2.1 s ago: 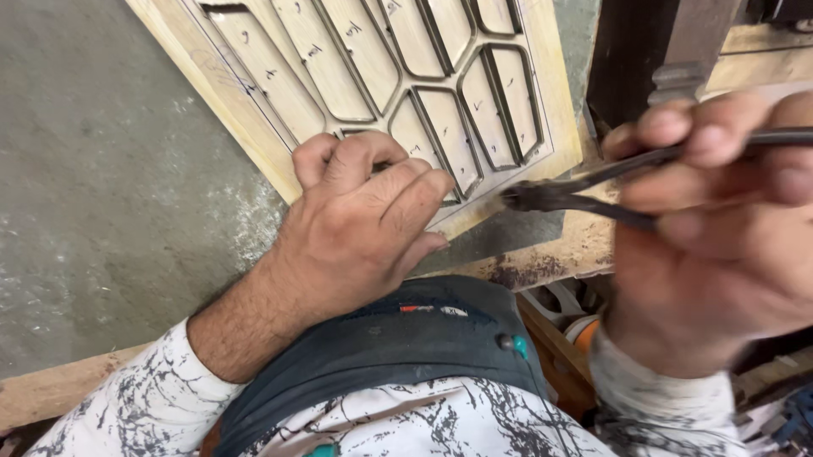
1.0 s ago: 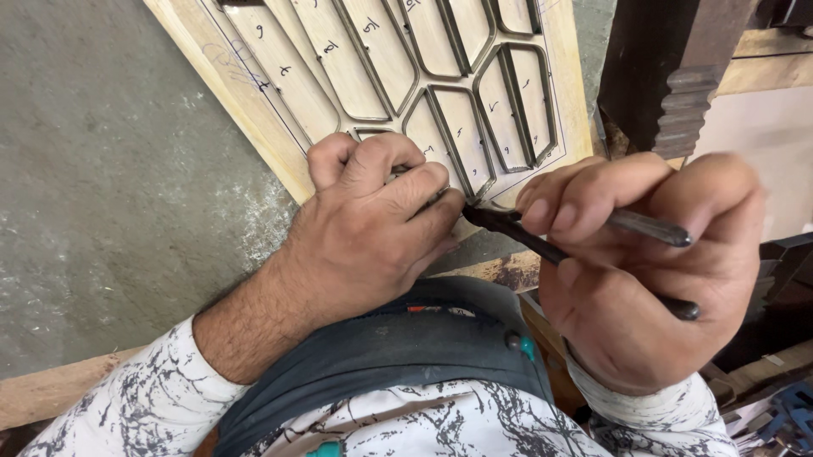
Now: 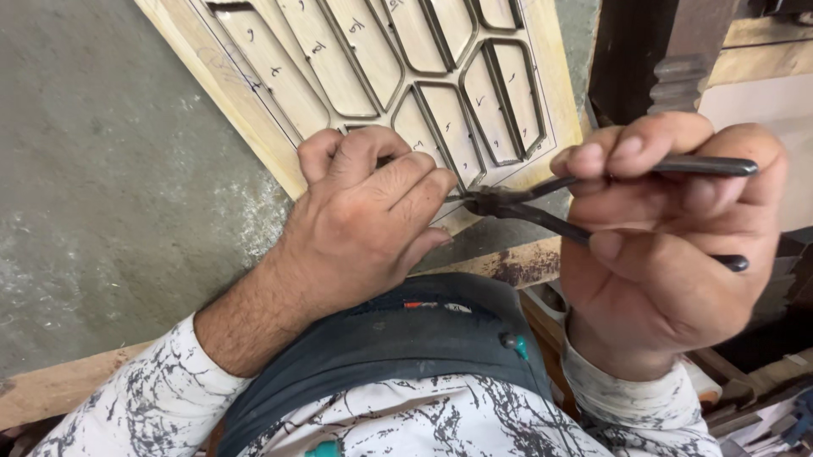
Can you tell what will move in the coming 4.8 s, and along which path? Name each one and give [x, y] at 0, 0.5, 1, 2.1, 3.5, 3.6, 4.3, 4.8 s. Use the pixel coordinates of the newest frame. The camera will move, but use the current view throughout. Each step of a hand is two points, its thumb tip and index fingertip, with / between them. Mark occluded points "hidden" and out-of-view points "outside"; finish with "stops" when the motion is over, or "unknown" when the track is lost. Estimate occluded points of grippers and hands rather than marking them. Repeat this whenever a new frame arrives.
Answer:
black metal pliers: [565, 206] [549, 207] [488, 220] [550, 210] [512, 180] [526, 164] [540, 204] [506, 240]
right hand: [618, 219]/[684, 178] [593, 231]/[667, 192] [563, 241]/[575, 239] [592, 222]/[665, 194] [548, 131]/[552, 97] [573, 137]/[605, 50] [583, 209]/[644, 186] [557, 239]/[610, 199]

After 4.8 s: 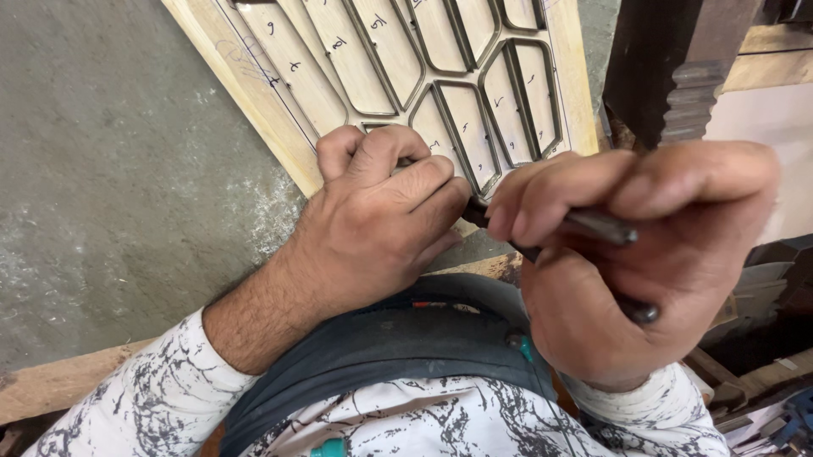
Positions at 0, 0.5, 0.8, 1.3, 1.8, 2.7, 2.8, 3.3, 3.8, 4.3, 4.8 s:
black metal pliers: [521, 241] [552, 175] [626, 203] [587, 211] [558, 222] [596, 251] [598, 260] [536, 263] [526, 259] [433, 287] [412, 275]
wooden die board with steel blades: [406, 53] [411, 58] [410, 53] [407, 52] [408, 53] [422, 59] [426, 72] [449, 116] [484, 142] [402, 131] [402, 111]
left hand: [456, 233]/[461, 193] [455, 242]/[472, 172] [454, 242]/[470, 173] [455, 239]/[467, 176] [458, 241]/[470, 175] [459, 259]/[465, 196] [445, 278]/[445, 222] [428, 254]/[431, 235] [414, 272]/[410, 209] [377, 300]/[346, 251] [373, 290]/[343, 245]
right hand: [570, 241]/[628, 202] [597, 149]/[627, 82] [677, 216]/[783, 138] [635, 233]/[715, 214] [618, 221]/[685, 248] [644, 270]/[714, 258] [647, 281]/[715, 270] [585, 281]/[626, 272] [570, 280]/[614, 262] [482, 316]/[524, 314] [468, 303]/[509, 308]

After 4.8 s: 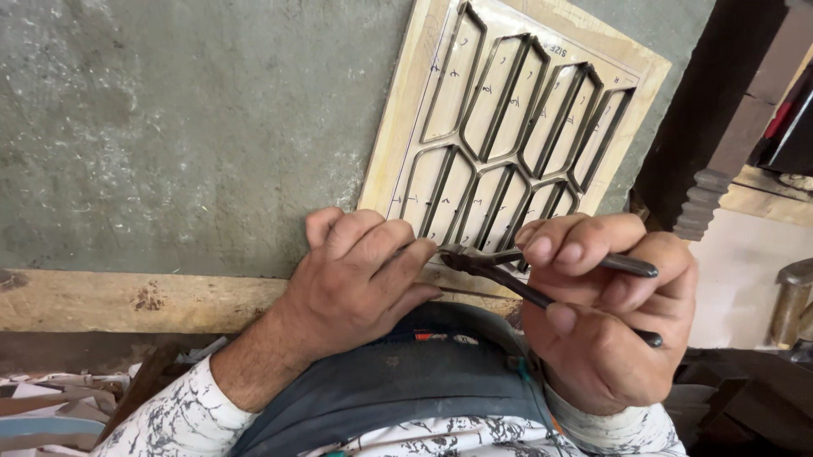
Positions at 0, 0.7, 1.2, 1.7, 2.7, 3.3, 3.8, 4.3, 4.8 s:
black metal pliers: [523, 275] [515, 278] [512, 279] [486, 283] [582, 270] [528, 278] [509, 299] [505, 297] [470, 282]
right hand: [566, 304]/[619, 303] [567, 299]/[606, 324] [556, 300]/[602, 332] [531, 325]/[592, 336] [645, 281]/[748, 203] [581, 296]/[634, 237] [532, 307]/[592, 298] [535, 302]/[597, 299] [521, 262]/[529, 283]

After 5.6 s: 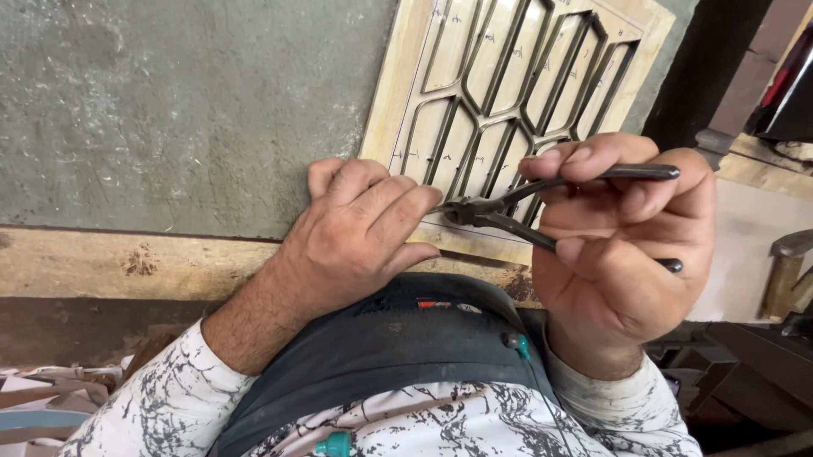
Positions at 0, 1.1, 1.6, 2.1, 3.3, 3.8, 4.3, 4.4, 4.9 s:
black metal pliers: [533, 213] [459, 221] [476, 160] [536, 211] [502, 243] [498, 242] [498, 240] [496, 240] [461, 223]
right hand: [575, 224]/[640, 201] [522, 227]/[536, 245] [508, 148]/[484, 91] [594, 224]/[654, 205] [522, 250]/[587, 252] [523, 252]/[586, 253] [523, 249]/[588, 248] [524, 246]/[591, 238] [528, 206]/[532, 227]

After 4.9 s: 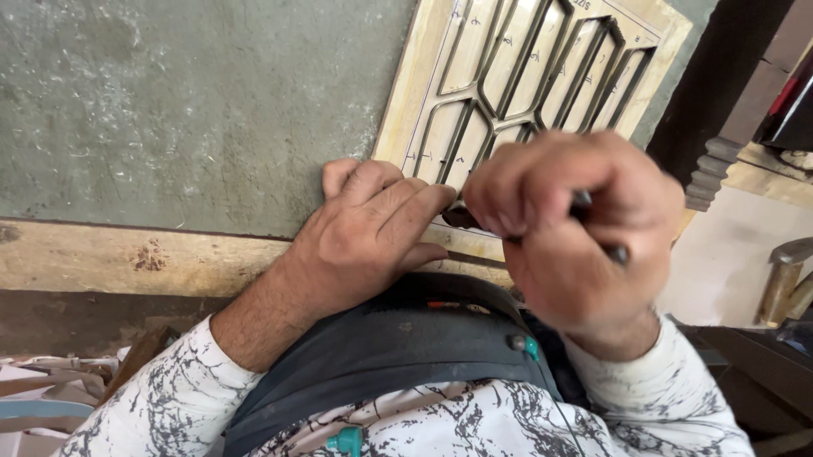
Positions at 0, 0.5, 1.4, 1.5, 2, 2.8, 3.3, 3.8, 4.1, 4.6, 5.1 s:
black metal pliers: [476, 220] [558, 179] [527, 228] [525, 228] [517, 232] [514, 235] [457, 224] [512, 186] [573, 215] [535, 228] [526, 234]
right hand: [543, 204]/[548, 223] [618, 161]/[660, 92] [573, 228]/[616, 241] [566, 232]/[613, 244] [566, 235]/[609, 237] [547, 237]/[603, 247] [530, 227]/[525, 245] [555, 156]/[573, 76] [629, 214]/[690, 207] [579, 244]/[638, 240] [577, 250]/[632, 238]

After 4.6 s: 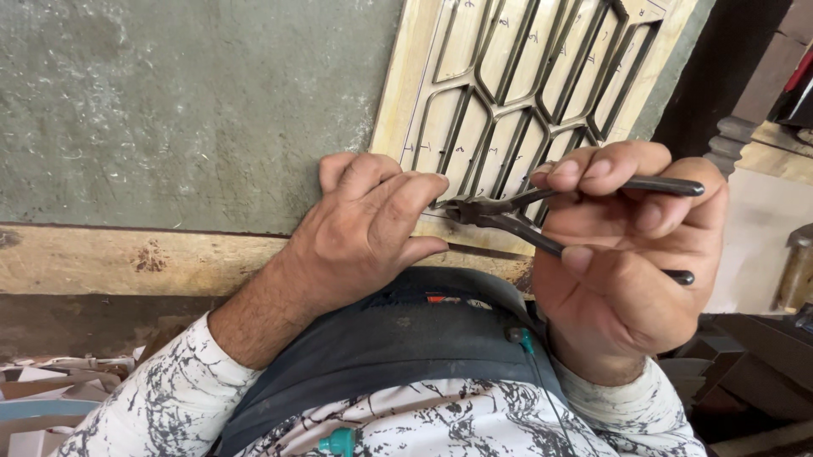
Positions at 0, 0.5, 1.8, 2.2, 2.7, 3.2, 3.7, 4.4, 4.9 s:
black metal pliers: [540, 218] [530, 225] [495, 254] [515, 246] [508, 246] [500, 245] [464, 250] [504, 252] [495, 262]
right hand: [586, 235]/[649, 231] [584, 241]/[642, 229] [524, 291]/[596, 315] [545, 294]/[658, 274] [533, 296]/[637, 273] [527, 289]/[620, 270] [463, 343]/[530, 372] [528, 298]/[630, 295] [514, 310]/[595, 343]

